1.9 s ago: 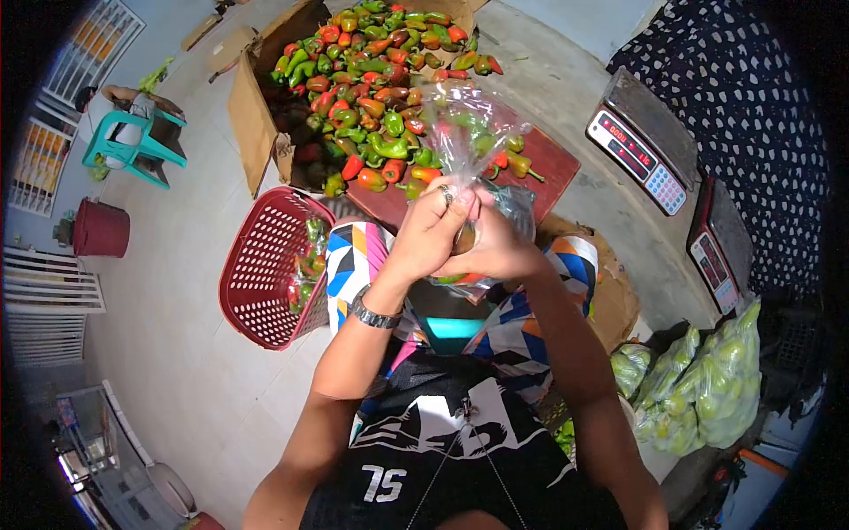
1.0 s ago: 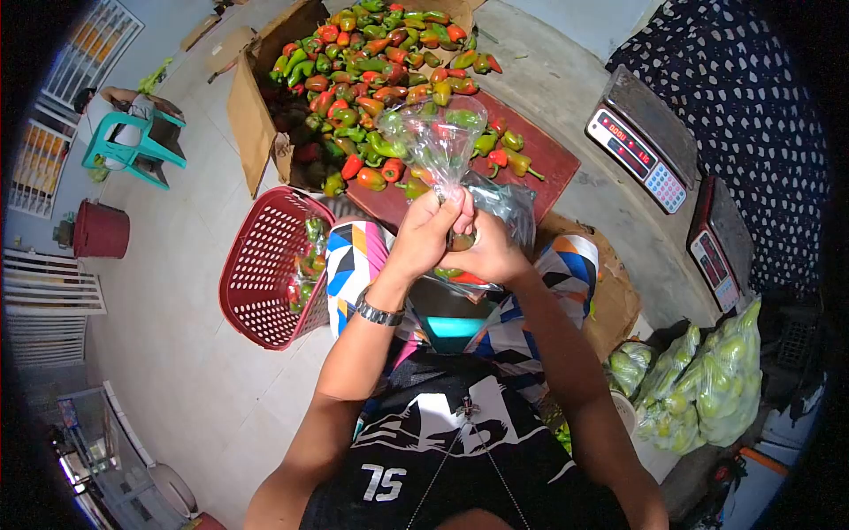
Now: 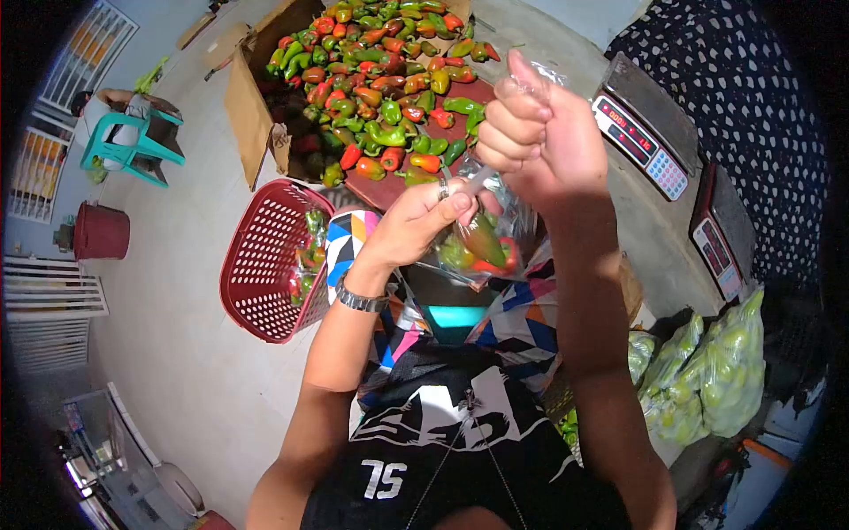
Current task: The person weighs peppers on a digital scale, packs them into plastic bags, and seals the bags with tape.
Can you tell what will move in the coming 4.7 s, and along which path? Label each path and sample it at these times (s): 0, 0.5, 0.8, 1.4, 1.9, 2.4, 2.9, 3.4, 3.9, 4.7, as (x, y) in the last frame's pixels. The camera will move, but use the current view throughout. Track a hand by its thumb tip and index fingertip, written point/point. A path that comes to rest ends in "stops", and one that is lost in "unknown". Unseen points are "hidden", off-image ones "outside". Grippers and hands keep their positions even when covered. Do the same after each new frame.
clear plastic bag filled with peppers: (478, 241) (448, 265) (441, 241) (428, 224) (463, 271) (479, 306) (593, 275) (547, 354) (477, 268) (466, 266)
left hand: (471, 194)/(467, 223) (450, 212)/(448, 236) (424, 213)/(426, 222) (406, 184)/(420, 156) (511, 194)/(516, 193) (532, 220)/(545, 213) (534, 223)/(541, 229) (464, 298)/(487, 291) (481, 244)/(481, 233) (457, 253)/(462, 243)
right hand: (516, 58)/(551, 118) (441, 245)/(438, 185) (456, 213)/(464, 203) (471, 202)/(463, 233) (502, 206)/(491, 217) (506, 227)/(494, 239) (531, 262)/(505, 272) (492, 320)/(490, 302) (501, 259)/(503, 246) (485, 244)/(484, 235)

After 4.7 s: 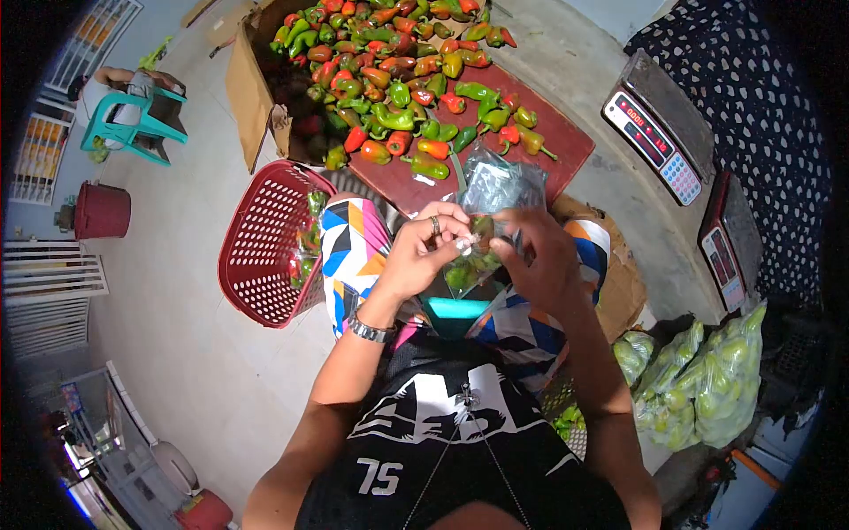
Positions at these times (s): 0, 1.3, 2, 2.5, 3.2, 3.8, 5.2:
clear plastic bag filled with peppers: (472, 265) (476, 221) (477, 221) (473, 217) (479, 216) (474, 211) (389, 219)
left hand: (463, 249)/(469, 240) (459, 227)/(460, 221) (465, 225)/(466, 218) (463, 220)/(463, 215) (459, 218)/(465, 219) (463, 216)/(466, 220) (349, 206)/(349, 192)
right hand: (493, 244)/(493, 234) (467, 239)/(471, 223) (469, 228)/(477, 219) (470, 222)/(477, 216) (465, 232)/(470, 231) (462, 226)/(475, 225) (502, 192)/(507, 198)

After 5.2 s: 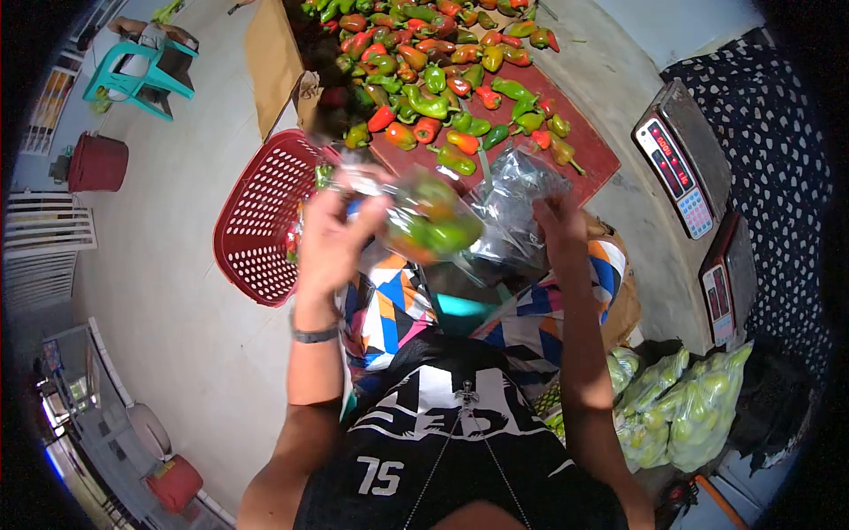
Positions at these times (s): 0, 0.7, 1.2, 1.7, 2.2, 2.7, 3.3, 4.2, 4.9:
clear plastic bag filled with peppers: (427, 220) (306, 230) (312, 206) stops
empty clear plastic bag: (511, 219) (490, 227) (488, 232) (501, 226) (497, 230) (478, 211) (467, 213) (518, 224) (506, 235)
left hand: (386, 200)/(387, 184) (297, 209)/(285, 214) (408, 212)/(407, 211) (448, 256)/(447, 258) (461, 220)/(465, 228) (445, 211)/(444, 212) (470, 229)/(460, 229) (465, 195)/(456, 186) (535, 231)/(529, 219)
right hand: (535, 203)/(538, 209) (522, 225)/(527, 220) (487, 241)/(493, 231) (500, 220)/(503, 218) (526, 208)/(526, 210) (520, 212)/(527, 210) (473, 206)/(481, 206) (587, 198)/(590, 182) (549, 220)/(558, 205)

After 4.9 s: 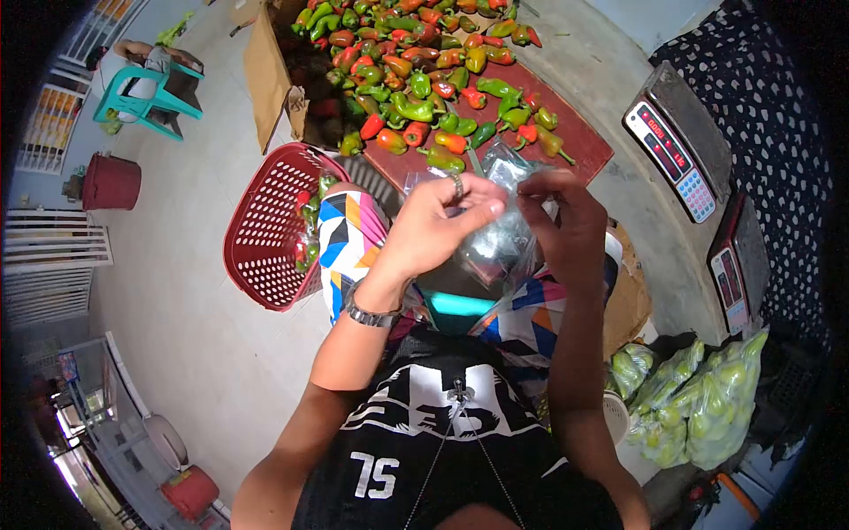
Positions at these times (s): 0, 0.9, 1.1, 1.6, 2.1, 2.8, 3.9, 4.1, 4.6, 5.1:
empty clear plastic bag: (478, 219) (460, 208) (458, 209) (456, 208) (456, 209) (457, 216) (455, 232) (447, 217) (424, 189) (401, 150)
left hand: (504, 211)/(499, 202) (489, 234)/(476, 232) (478, 230)/(473, 224) (474, 223)/(461, 220) (481, 243)/(472, 238) (471, 239)/(458, 236) (419, 227)/(411, 234) (404, 235)/(432, 220) (366, 221)/(372, 145) (382, 229)/(387, 163)
right hand: (519, 200)/(526, 184) (497, 218)/(498, 220) (498, 220)/(505, 210) (509, 198)/(525, 186) (489, 235)/(487, 235) (487, 232)/(489, 233) (499, 240)/(499, 231) (502, 231)/(487, 223) (486, 230)/(478, 167) (459, 219)/(453, 166)

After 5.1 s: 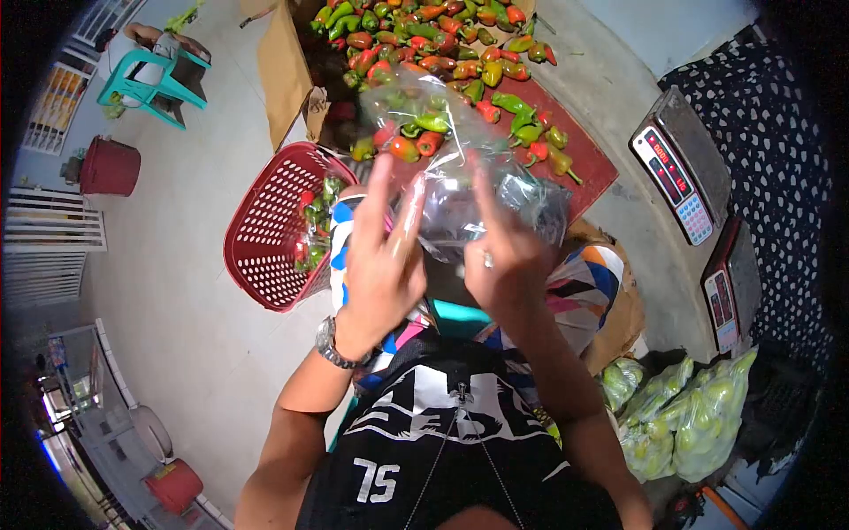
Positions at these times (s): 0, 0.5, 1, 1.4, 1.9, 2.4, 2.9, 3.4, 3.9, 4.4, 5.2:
empty clear plastic bag: (431, 166) (360, 174) (394, 203) (396, 194) (387, 181) (381, 184) (380, 179) (382, 179) (402, 193) stops
pair of green peppers: hidden hidden hidden hidden hidden hidden (379, 27) (410, 22) (616, 86) (704, 141) (703, 153)
left hand: (406, 243)/(423, 181) (368, 242)/(349, 198) (347, 246)/(334, 206) (345, 244)/(335, 208) (342, 234)/(334, 207) (334, 244)/(329, 201) (337, 235)/(331, 201) (340, 233)/(335, 199) (344, 235)/(339, 202) (349, 232)/(348, 197) (349, 234)/(348, 201)
right hand: (479, 236)/(479, 186) (449, 254)/(440, 214) (426, 244)/(420, 234) (547, 40)/(548, 36) (525, 32)/(527, 20) (563, 16)/(575, 26) (366, 30)/(367, 10) outside/(395, 7) (626, 76)/(612, 80) (697, 137)/(712, 150) (719, 162)/(720, 169)

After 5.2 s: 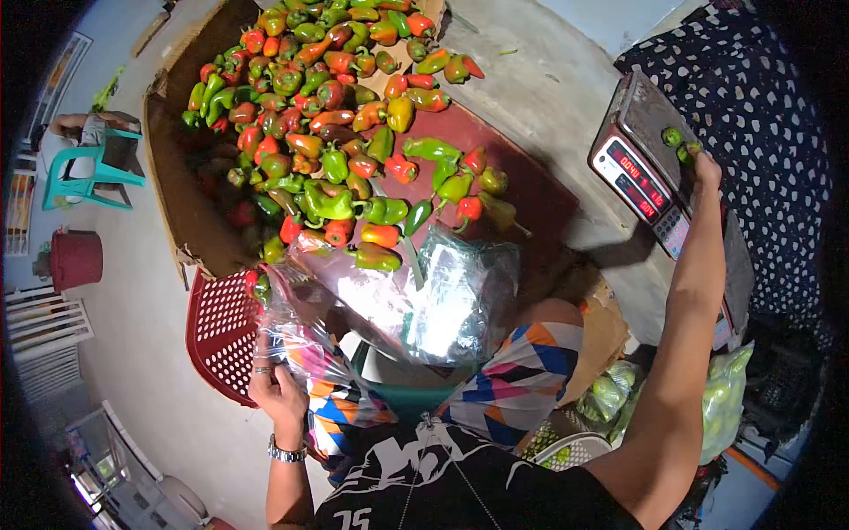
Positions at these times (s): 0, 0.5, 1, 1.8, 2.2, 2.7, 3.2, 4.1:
empty clear plastic bag: (325, 305) (312, 310) (308, 299) (317, 314) (314, 315) (326, 312) stops
pair of green and orange-green peppers: hidden (211, 106) (211, 100) (379, 134) (597, 189) (709, 205) (688, 185) (697, 184)
right hand: (699, 152)/(699, 158) (720, 140)/(724, 152) (230, 108)/(213, 84) (415, 112)/(356, 110) (626, 171)/(590, 163) (711, 180)/(710, 185) (691, 160)/(706, 178) (713, 153)/(735, 171)

